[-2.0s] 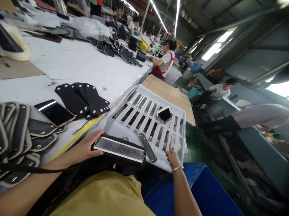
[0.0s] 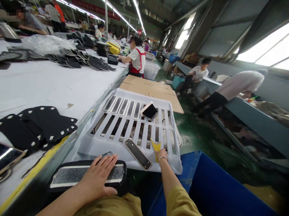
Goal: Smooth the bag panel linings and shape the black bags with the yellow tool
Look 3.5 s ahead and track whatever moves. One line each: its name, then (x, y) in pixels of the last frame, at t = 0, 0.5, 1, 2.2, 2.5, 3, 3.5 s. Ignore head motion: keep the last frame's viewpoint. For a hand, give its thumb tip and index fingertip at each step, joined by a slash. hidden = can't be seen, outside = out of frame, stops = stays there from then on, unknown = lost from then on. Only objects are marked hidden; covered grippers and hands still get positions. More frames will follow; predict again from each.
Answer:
yellow forked tool: (157, 148) (154, 149) (160, 153) (125, 164) (135, 174) (131, 183) (135, 178)
black bag: (89, 179) (92, 178) (95, 175) stops
left hand: (114, 191)/(118, 158) (115, 192)/(117, 157) (117, 194)/(118, 158) (115, 187)/(116, 162) (116, 194)/(118, 159) (116, 182)/(120, 161) (115, 184)/(121, 160)
right hand: (157, 149)/(160, 148) (154, 146)/(156, 146) (151, 151)/(151, 150) (121, 161)/(122, 159) (128, 165)/(130, 167) (123, 183)/(129, 179) (130, 167)/(126, 172)

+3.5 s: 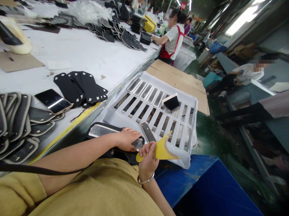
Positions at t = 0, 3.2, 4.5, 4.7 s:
yellow forked tool: (159, 151) (176, 140) stops
black bag: (116, 141) (114, 148) stops
black studded oblong panel with gray underside: (149, 136) (150, 136) (117, 163) (121, 167)
right hand: (154, 142)/(149, 146) (156, 151)/(155, 143) (110, 157)/(104, 146) (113, 161)/(110, 155)

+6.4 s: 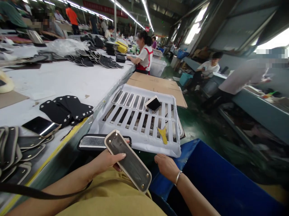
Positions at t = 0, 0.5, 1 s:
black studded oblong panel with gray underside: (128, 161) (135, 167) (128, 169)
left hand: (127, 154)/(128, 142) (131, 161)/(128, 147) (126, 165)/(129, 146)
right hand: (161, 162)/(157, 163) (126, 139)/(124, 138) (130, 135)/(130, 140)

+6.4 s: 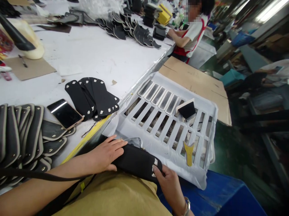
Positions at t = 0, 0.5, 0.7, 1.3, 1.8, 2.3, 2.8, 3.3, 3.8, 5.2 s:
black bag: (129, 165) (129, 166) (130, 166) (130, 162) (132, 160) (133, 161) (134, 163) (134, 165) (135, 169) (135, 175)
left hand: (117, 169)/(120, 156) (113, 165)/(116, 154) (113, 165)/(116, 154) (130, 173)/(136, 161) (130, 171)/(136, 162) (146, 179)/(152, 169) (147, 177)/(154, 170) (145, 178)/(160, 173) (147, 179)/(158, 176) (140, 179)/(156, 159)
right hand: (154, 166)/(155, 174) (155, 166)/(157, 176) (155, 166)/(156, 176) (156, 166)/(158, 176) (160, 170)/(165, 181) (163, 171)/(166, 182) (162, 171)/(166, 183) (159, 172)/(165, 180) (165, 177)/(163, 183) (160, 177)/(162, 168)

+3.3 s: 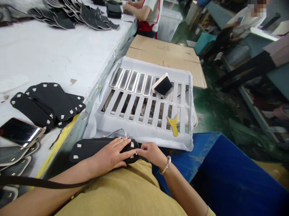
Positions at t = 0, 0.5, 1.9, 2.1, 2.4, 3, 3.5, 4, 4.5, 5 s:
black bag: (105, 154) (106, 157) (108, 162) (108, 162) (106, 160) (107, 162) (105, 164) (95, 165) (90, 164) (87, 158)
black studded oblong panel with gray underside: (104, 151) (105, 152) (106, 153) (106, 153) (104, 152) (105, 153) (106, 154) (99, 152) (98, 153) (94, 151)
left hand: (123, 161)/(134, 152) (124, 162)/(133, 155) (117, 164)/(127, 140) (118, 164)/(127, 140) (116, 164)/(126, 145) (116, 166)/(125, 146) (100, 164)/(107, 139) (81, 166)/(70, 140) (69, 160)/(70, 142) (65, 151)/(73, 141)
right hand: (135, 151)/(143, 156) (139, 154)/(141, 159) (135, 155)/(138, 147) (130, 164)/(128, 141) (132, 155)/(133, 137) (134, 145)/(129, 140) (120, 164)/(119, 143) (108, 166)/(107, 144) (94, 166)/(90, 142) (83, 169)/(80, 143)

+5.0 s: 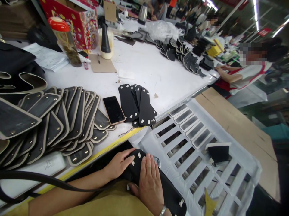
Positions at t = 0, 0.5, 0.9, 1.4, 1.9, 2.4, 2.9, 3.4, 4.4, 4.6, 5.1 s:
black bag: (148, 185) (152, 185) (153, 188) (147, 182) (150, 180) (154, 180) (152, 180) (151, 189) (150, 194) (149, 198) (149, 197)
black studded oblong panel with gray underside: (154, 182) (155, 182) (156, 184) (152, 180) (156, 179) (158, 177) (157, 179) (155, 184) (157, 188) (158, 191) (156, 188)
left hand: (134, 157)/(138, 150) (132, 170)/(138, 150) (134, 179)/(138, 149) (130, 156)/(136, 150) (136, 165)/(139, 151) (138, 156)/(135, 154) (139, 153)/(137, 152) (138, 155)/(138, 153) (137, 162)/(140, 154) stops
right hand: (128, 182)/(142, 157) (137, 181)/(148, 157) (133, 173)/(144, 155) (133, 174)/(143, 152) (134, 176)/(143, 154) (138, 167)/(143, 158) (143, 159)/(142, 156) (151, 165)/(147, 155) (134, 188)/(137, 169) (134, 194)/(136, 173) outside/(159, 203)

